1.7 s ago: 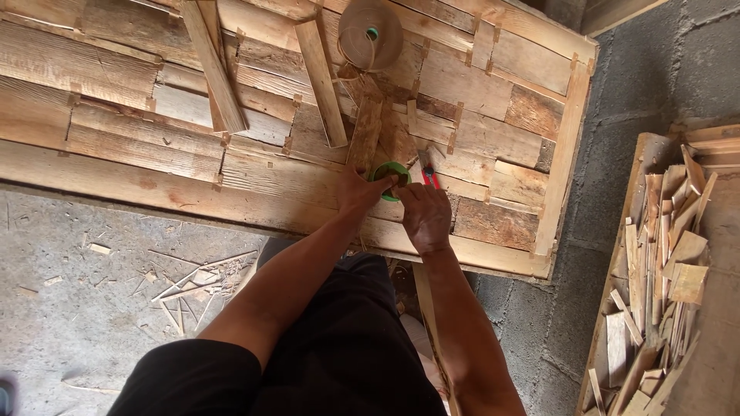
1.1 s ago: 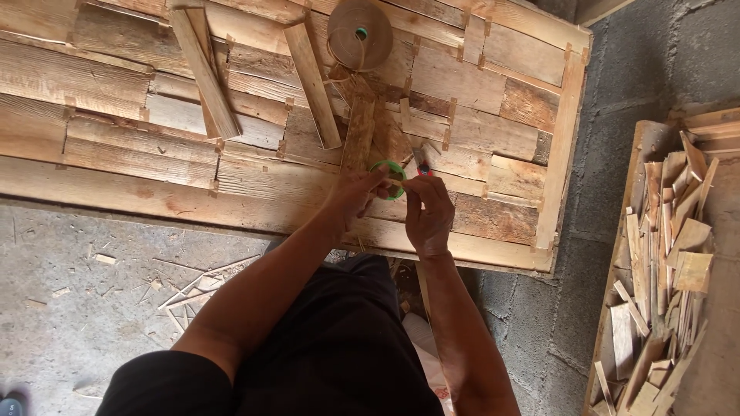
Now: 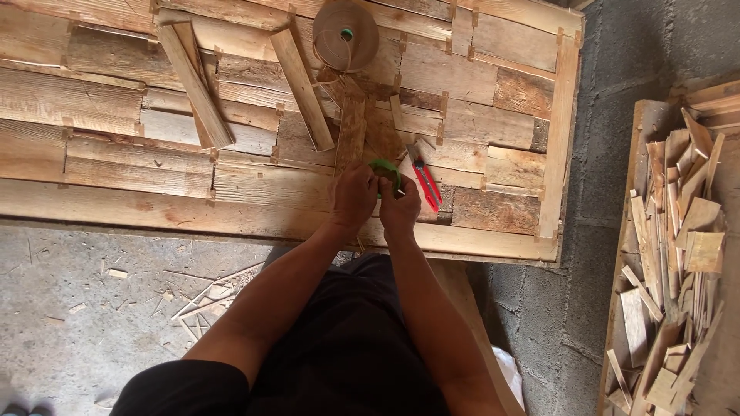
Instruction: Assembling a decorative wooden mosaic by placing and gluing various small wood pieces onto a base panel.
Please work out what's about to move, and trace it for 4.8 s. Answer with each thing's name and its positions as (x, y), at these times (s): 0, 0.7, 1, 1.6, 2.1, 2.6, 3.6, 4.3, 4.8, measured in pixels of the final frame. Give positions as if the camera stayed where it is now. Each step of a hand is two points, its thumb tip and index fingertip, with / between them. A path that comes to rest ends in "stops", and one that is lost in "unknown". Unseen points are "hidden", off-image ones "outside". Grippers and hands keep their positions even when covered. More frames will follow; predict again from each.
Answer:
short strip of brown paper tape: hidden (377, 181) (384, 178) (464, 182) (483, 186) (503, 176) (487, 158) stops
left hand: (378, 178)/(370, 183) (374, 180)/(366, 183) (377, 177)/(374, 181) (459, 183)/(452, 187) (484, 183)/(478, 186) (487, 189)/(485, 184) (475, 183)/(477, 166) (476, 179)/(485, 150) (476, 178)/(482, 154)
right hand: (383, 179)/(390, 175) (387, 176)/(390, 177) (412, 181)/(411, 178) (484, 182)/(473, 181) (493, 183)/(487, 184) (517, 167)/(517, 167) (491, 151)/(494, 151) stops

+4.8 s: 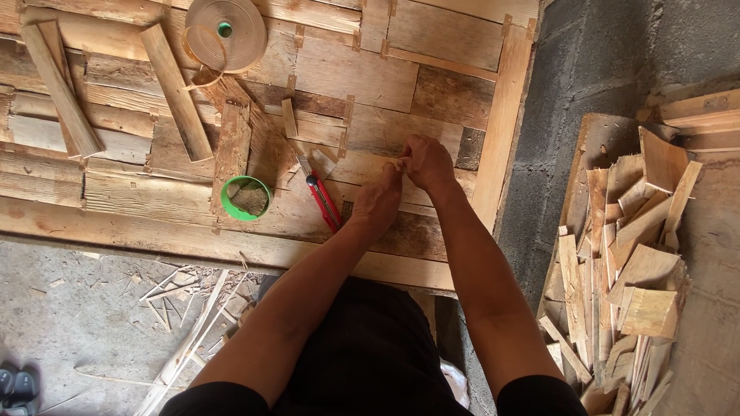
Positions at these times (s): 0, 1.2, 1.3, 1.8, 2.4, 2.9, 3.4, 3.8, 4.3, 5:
short strip of brown paper tape: (402, 165) (400, 160) (402, 159) (405, 165) (403, 167) (401, 163) (403, 160) (400, 169) (342, 186) (266, 184)
left hand: (389, 189)/(395, 161) (387, 193)/(391, 164) (387, 193)/(392, 164) (389, 193)/(392, 166) (380, 204)/(386, 173) (378, 208)/(384, 173) (379, 210)/(385, 171) (374, 200)/(385, 177) (311, 173)/(319, 143) (208, 170)/(218, 160)
right hand: (399, 162)/(409, 157) (400, 152)/(422, 150) (403, 146)/(420, 148) (401, 162)/(421, 145) (401, 167)/(421, 147) (400, 161)/(423, 149) (401, 145)/(420, 147) (402, 182)/(405, 151) (357, 190)/(349, 182) (281, 193)/(283, 185)

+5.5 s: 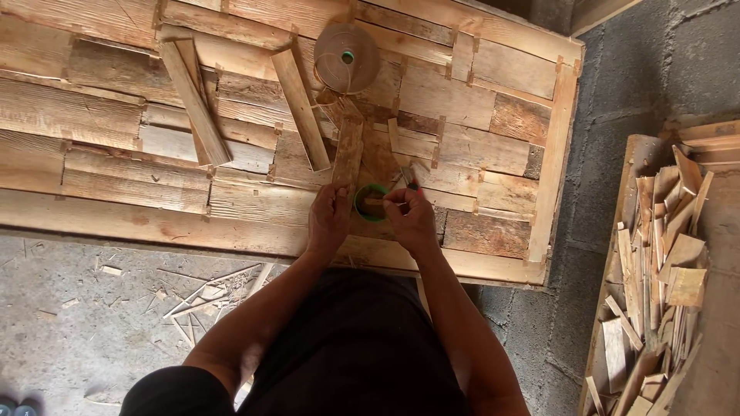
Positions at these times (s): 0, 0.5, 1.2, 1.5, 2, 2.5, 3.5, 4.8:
green cup with sponge: (372, 202) (372, 200) (410, 162) (418, 134) stops
short strip of brown paper tape: (375, 202) (374, 203) (413, 164) (421, 135) (424, 131) (428, 131) (437, 133) (422, 138)
left hand: (344, 189)/(346, 186) (373, 215)/(356, 181) (406, 176)/(404, 140) (414, 150)/(414, 116) (429, 130)/(413, 118) (424, 127)/(406, 117) (430, 133)/(424, 137) (428, 139)/(413, 149)
right hand: (386, 204)/(386, 202) (382, 202)/(390, 192) (424, 162)/(429, 155) (432, 132)/(440, 128) (433, 129)/(440, 126) (438, 134)/(449, 135) (448, 129)/(456, 115) (431, 127)/(430, 130)

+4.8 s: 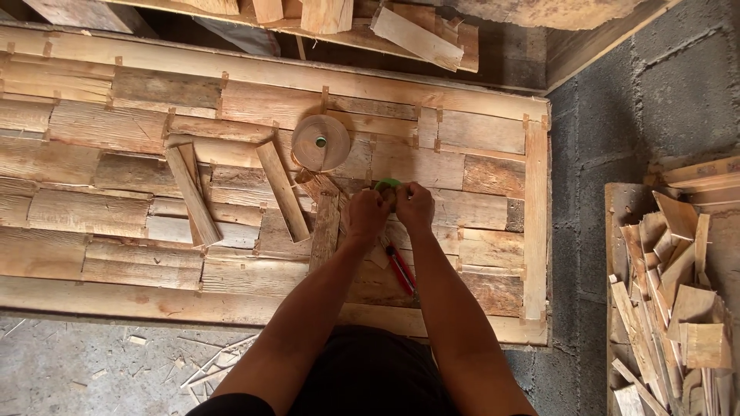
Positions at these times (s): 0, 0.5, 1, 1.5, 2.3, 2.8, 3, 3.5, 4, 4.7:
short strip of brown paper tape: (391, 198) (403, 201) (466, 203) (480, 186) (477, 185) stops
left hand: (394, 199)/(381, 209) (394, 209)/(393, 212) (445, 224)/(436, 224) (478, 227)/(475, 195) (472, 224)/(470, 203) (472, 224)/(472, 203) (474, 224)/(472, 202) (470, 225)/(471, 202) (469, 224)/(472, 202) (476, 222)/(476, 195)
right hand: (398, 186)/(400, 188) (409, 198)/(409, 192) (478, 198)/(478, 199) (483, 184)/(485, 184) (476, 178)/(479, 179) (476, 179)/(480, 177) (475, 177)/(479, 176) (471, 176)/(480, 174) (473, 177)/(486, 168) (472, 173)/(486, 172)

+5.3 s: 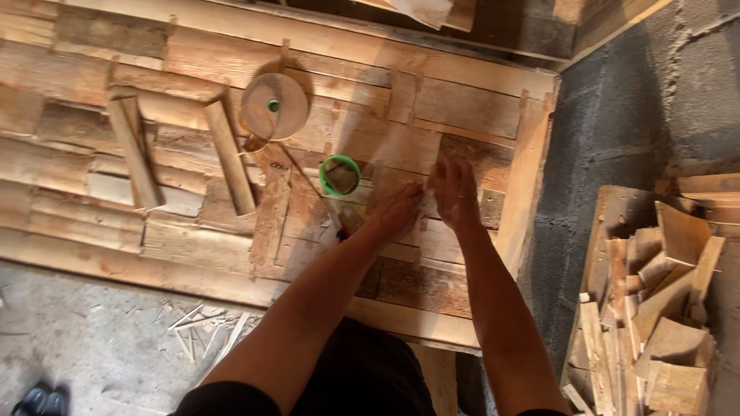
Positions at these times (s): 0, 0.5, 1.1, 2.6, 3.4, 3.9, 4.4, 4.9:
left hand: (418, 212)/(422, 195) (330, 265)/(330, 260) (228, 213)/(208, 204) (165, 221)/(160, 216) (249, 264)/(249, 244) (286, 269)/(289, 248) (309, 279)/(308, 268) (320, 289)/(320, 279)
right hand: (433, 189)/(444, 158) (414, 200)/(431, 172) (329, 287)/(341, 262) outside outside outside outside (625, 396)/(709, 404)

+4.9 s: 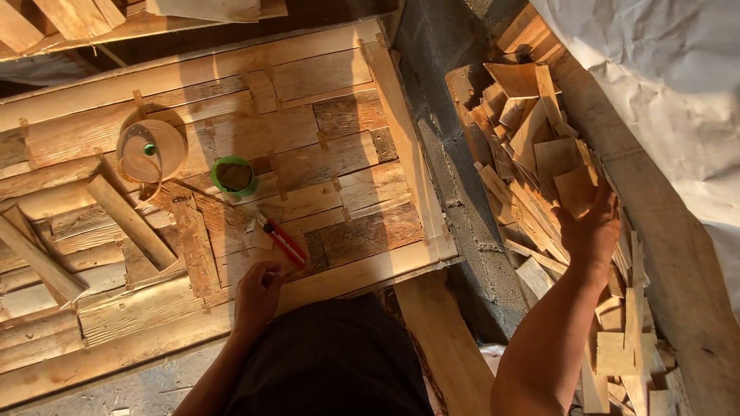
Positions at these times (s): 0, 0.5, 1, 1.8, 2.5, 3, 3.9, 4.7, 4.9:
red utility knife: (281, 239) (281, 239) (281, 239) (281, 239) (281, 239) (281, 239) (281, 239) (250, 222) (251, 224)
square wood veneer piece: (576, 191) (428, 196) (384, 190) (389, 144) (384, 143) (383, 142) (384, 146) (377, 140) (377, 140)
left hand: (281, 272)/(277, 265) (352, 232)/(349, 228) (370, 193)/(370, 192) (367, 177)/(369, 160) (363, 172)/(371, 154) (368, 172)/(376, 151) (369, 175)/(375, 156) (378, 166)/(375, 162) (380, 167)/(378, 160)
right hand: (552, 209)/(600, 174) (447, 213)/(429, 190) (405, 197)/(395, 196) (403, 147)/(406, 148) (397, 147)/(402, 147) (396, 146)/(401, 145) (406, 166)/(402, 163) (261, 238)/(262, 219) (288, 244)/(291, 226)

